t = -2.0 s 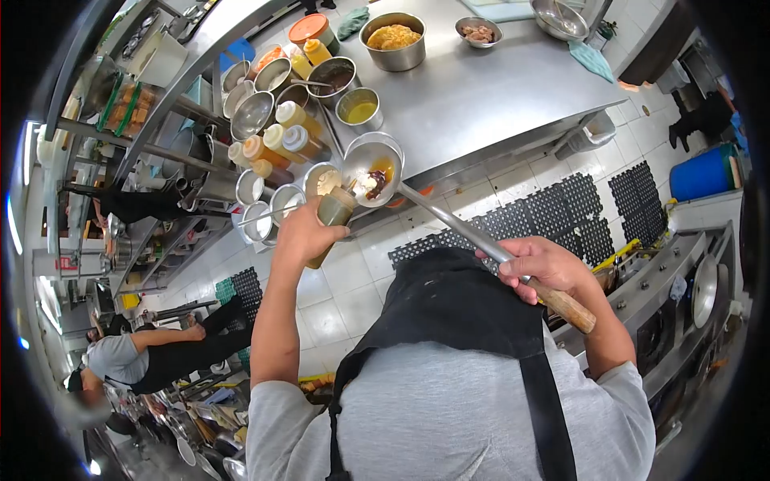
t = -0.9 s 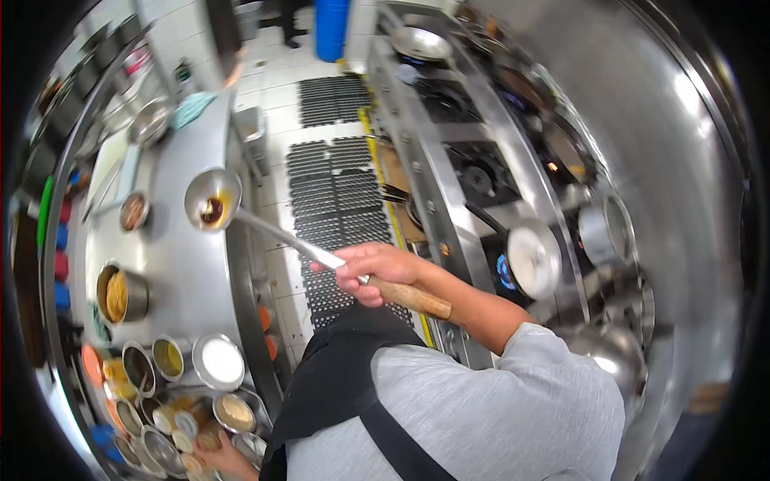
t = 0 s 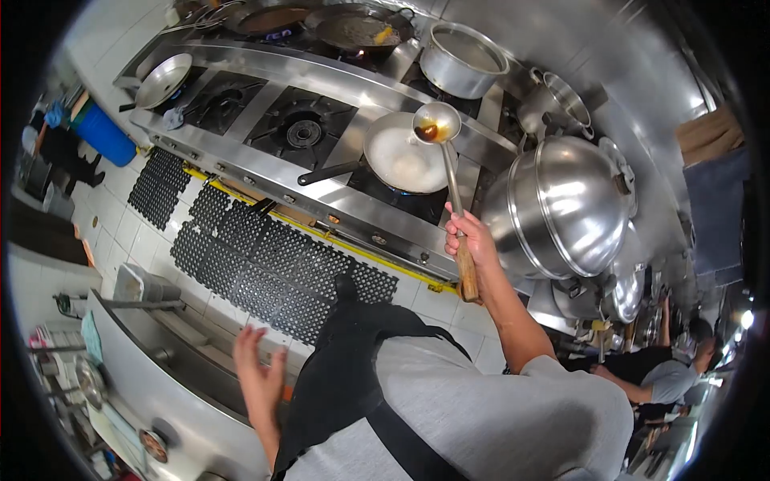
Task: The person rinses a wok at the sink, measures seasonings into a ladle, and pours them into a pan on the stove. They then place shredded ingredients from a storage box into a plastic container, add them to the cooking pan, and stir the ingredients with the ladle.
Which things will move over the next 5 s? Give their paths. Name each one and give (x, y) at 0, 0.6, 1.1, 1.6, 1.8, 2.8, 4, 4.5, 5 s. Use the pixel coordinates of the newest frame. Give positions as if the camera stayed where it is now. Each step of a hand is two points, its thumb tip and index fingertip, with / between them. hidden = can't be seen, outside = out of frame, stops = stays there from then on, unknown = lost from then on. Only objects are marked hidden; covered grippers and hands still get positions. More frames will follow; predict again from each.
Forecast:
steel ladle with wooden handle: (452, 183) (456, 198) (442, 204) (415, 199) (426, 196) (406, 204) (452, 221) (315, 139) (302, 142)
left hand: (278, 353)/(262, 337) (272, 281)/(269, 273) (203, 256)/(206, 248) (192, 263)/(197, 258) (202, 259)/(208, 253) (217, 261)/(222, 255) (191, 250)/(197, 246) (186, 202)/(191, 204) (190, 171)/(193, 174)
right hand: (455, 215)/(447, 206) (443, 219)/(444, 207) (408, 229)/(425, 215) (382, 193)/(378, 195) (382, 198)/(383, 204) (390, 211)/(383, 205) (387, 236)/(406, 228) (269, 136)/(270, 140) (263, 148)/(282, 141)

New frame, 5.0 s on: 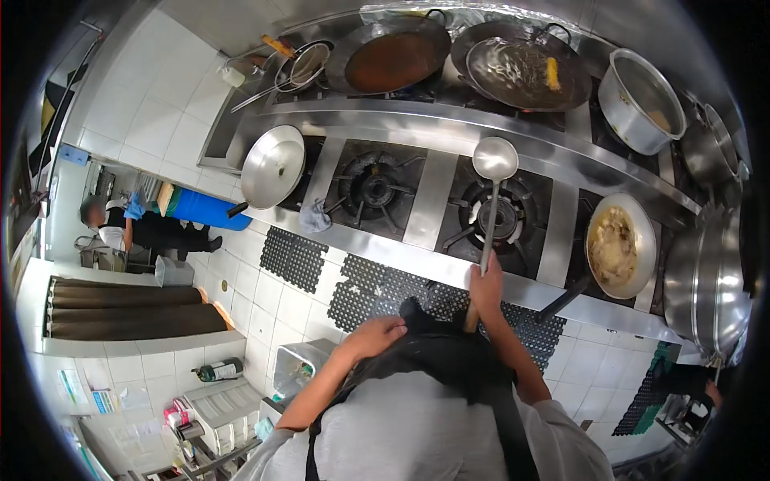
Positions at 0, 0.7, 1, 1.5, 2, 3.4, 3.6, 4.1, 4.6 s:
steel ladle with wooden handle: (491, 220) (482, 224) (481, 234) stops
small gray cloth: (315, 216) (333, 225) (401, 241) (419, 244) stops
long-handled mesh strainer: (307, 65) (307, 65) (307, 65) (313, 67) (300, 63) (422, 186) (453, 403) outside outside
left hand: (404, 330)/(400, 322) (324, 229)/(324, 213) (322, 221)/(336, 202) (247, 108)/(242, 104) (262, 110)/(259, 114) (223, 245)/(236, 242) (249, 345)/(256, 343) (260, 456)/(263, 458) (270, 453)/(273, 455)
right hand: (474, 267)/(492, 251) (406, 268)/(415, 263) (385, 225)/(393, 223) (387, 280)/(410, 271) (383, 305)/(403, 305) (305, 377)/(319, 380) (292, 389)/(305, 392) (257, 398)/(264, 403) (248, 384)/(254, 387)

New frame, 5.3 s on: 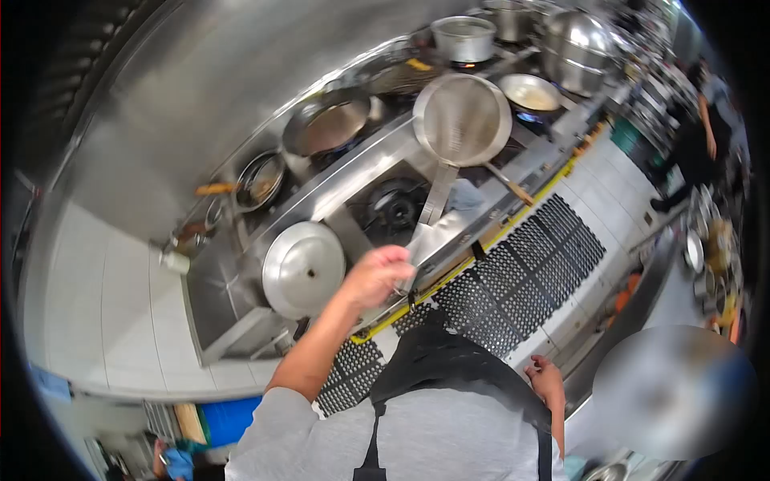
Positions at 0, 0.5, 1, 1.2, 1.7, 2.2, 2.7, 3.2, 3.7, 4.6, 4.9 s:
long-handled mesh strainer: (461, 121) (246, 167) (266, 171) (281, 157) hidden hidden hidden hidden hidden hidden hidden
translucent plastic storage box: hidden hidden hidden hidden hidden hidden (550, 379) (549, 379) (542, 367) (549, 361) (549, 361)
round plastic container: hidden hidden hidden hidden hidden hidden hidden hidden (549, 380) (541, 369) (543, 352)
left hand: (409, 272)/(410, 259) (243, 239)/(243, 235) (214, 226)/(222, 219) (262, 173)/(276, 168) (541, 241)/(537, 253) (572, 254)/(566, 259) (559, 334)/(552, 338) (555, 368)/(542, 382) (535, 340)/(522, 353) (531, 361)/(524, 361) (537, 353)/(536, 342)
right hand: (526, 370)/(535, 358) (475, 317)/(481, 307) (513, 347)/(520, 353) (516, 365)/(515, 372) (583, 325)/(581, 328) (524, 383)/(520, 382) (525, 385)/(525, 394) (531, 389)/(535, 405) (524, 391)/(534, 403) (527, 382)/(524, 381) (530, 372)/(522, 373)

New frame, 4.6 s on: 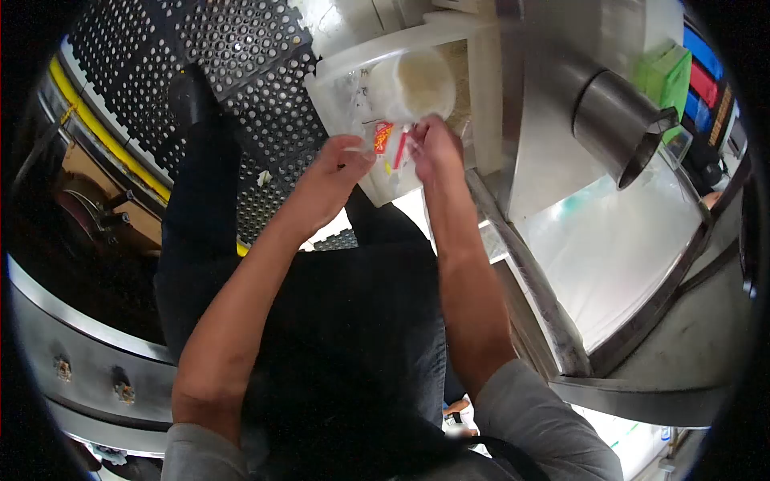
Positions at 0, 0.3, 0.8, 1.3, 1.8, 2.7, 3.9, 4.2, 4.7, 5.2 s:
round plastic container: (411, 87) (358, 136) (315, 122) (390, 114) (409, 87) (416, 69) stops
bunch of dried thin noodles: (455, 90) (455, 90) (455, 90) (455, 90) (453, 130) (432, 115) (428, 105) (440, 92) (455, 74) (446, 89)
left hand: (372, 154)/(362, 146) (351, 152)/(311, 104) (332, 152)/(300, 89) (380, 127)/(352, 83) (387, 100)/(361, 94) (415, 71)/(420, 67) (417, 75)/(426, 84) (423, 77)/(413, 75) (438, 57)/(444, 64) (463, 104)/(439, 70)
right hand: (424, 120)/(418, 125) (407, 159)/(397, 171) (435, 90)/(459, 93) (433, 125)/(450, 120) (451, 151)/(464, 142) (463, 121)/(441, 119) (453, 77)/(440, 72) (442, 78)/(446, 78) (447, 60)/(444, 64) (471, 92)/(447, 79)

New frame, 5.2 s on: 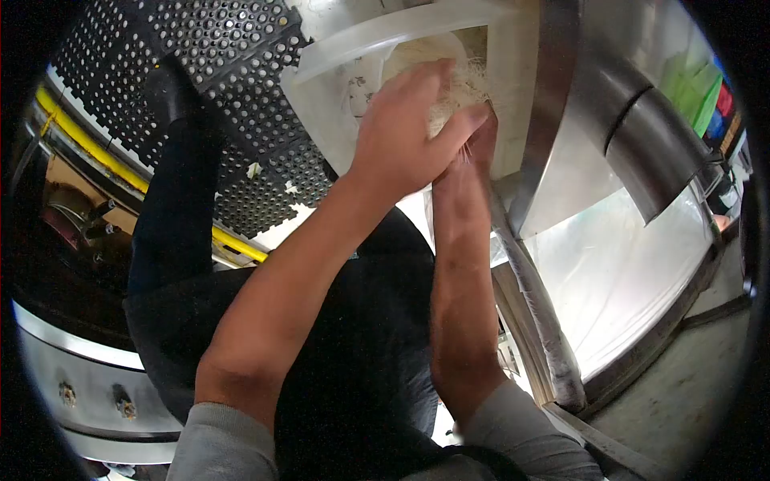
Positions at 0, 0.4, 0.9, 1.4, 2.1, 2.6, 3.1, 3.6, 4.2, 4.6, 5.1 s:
round plastic container: (421, 63) (421, 63) (421, 63) (421, 63) (421, 63) (421, 63) (421, 63) (365, 133) (368, 144) (383, 170) (404, 126)
bunch of dried thin noodles: (460, 94) (463, 97) (477, 91) (455, 65) (409, 68) (394, 80) (380, 79) (378, 101) (384, 67) (384, 83) (397, 81)
left hand: (480, 113)/(450, 64) (492, 118)/(463, 61) (499, 110)/(479, 92) (462, 51)/(442, 57) (390, 71)/(409, 79) (390, 79)/(405, 84) (393, 102)/(389, 95) (354, 82)/(387, 82) (357, 94)/(368, 101) (371, 118)/(353, 99) (384, 121)/(358, 89)
right hand: (487, 90)/(458, 71) (496, 90)/(461, 67) (489, 82)/(459, 65) (462, 81)/(440, 72) (404, 74)/(405, 89) (393, 88)/(398, 84) (398, 83)/(396, 96) (402, 95)/(411, 92) (392, 82)/(415, 67) (381, 111)/(396, 65) (392, 78)/(419, 52)

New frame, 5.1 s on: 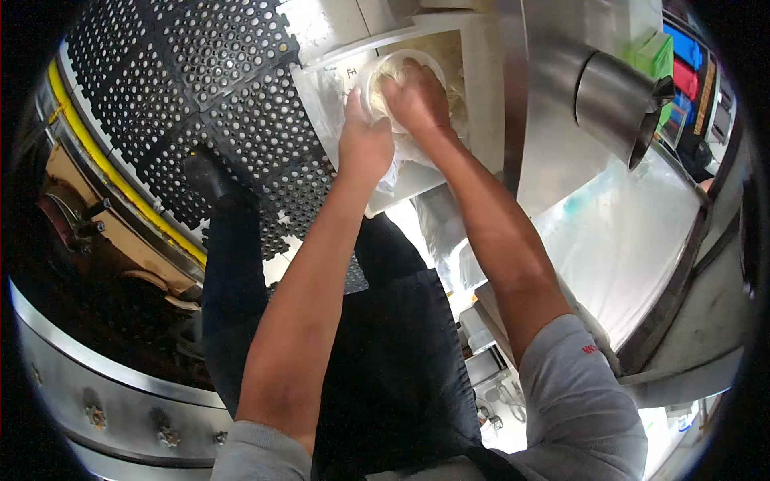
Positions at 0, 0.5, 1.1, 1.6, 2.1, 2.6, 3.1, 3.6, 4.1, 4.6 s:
translucent plastic storage box: (395, 111) (395, 111) (395, 111) (395, 111) (395, 111) (395, 111) (395, 111) (395, 111) (395, 111) (412, 94)
round plastic container: (402, 89) (404, 79) (420, 93) (374, 117) (323, 99) (296, 125) (287, 147) (262, 112) (285, 136) (390, 168)
bunch of dried thin noodles: (387, 89) (392, 78) (406, 93) (362, 109) (298, 105) (282, 116) (281, 142) (267, 112) (285, 133) (386, 166)
left hand: (379, 117)/(354, 94) (381, 102)/(363, 75) (379, 109)/(378, 68) (344, 92)/(343, 85) (271, 51)/(275, 62) (253, 77)/(263, 71) (258, 96)/(264, 80) (207, 76)/(227, 60) (250, 131)/(262, 81) (356, 156)/(378, 105)
right hand: (384, 83)/(405, 62) (385, 98)/(390, 61) (402, 119)/(397, 76) (376, 130)/(387, 72) (300, 123)/(284, 61) (306, 161)/(267, 107) (283, 145)/(293, 117) (302, 136)/(283, 98) (309, 150)/(312, 82) (464, 142)/(487, 139)

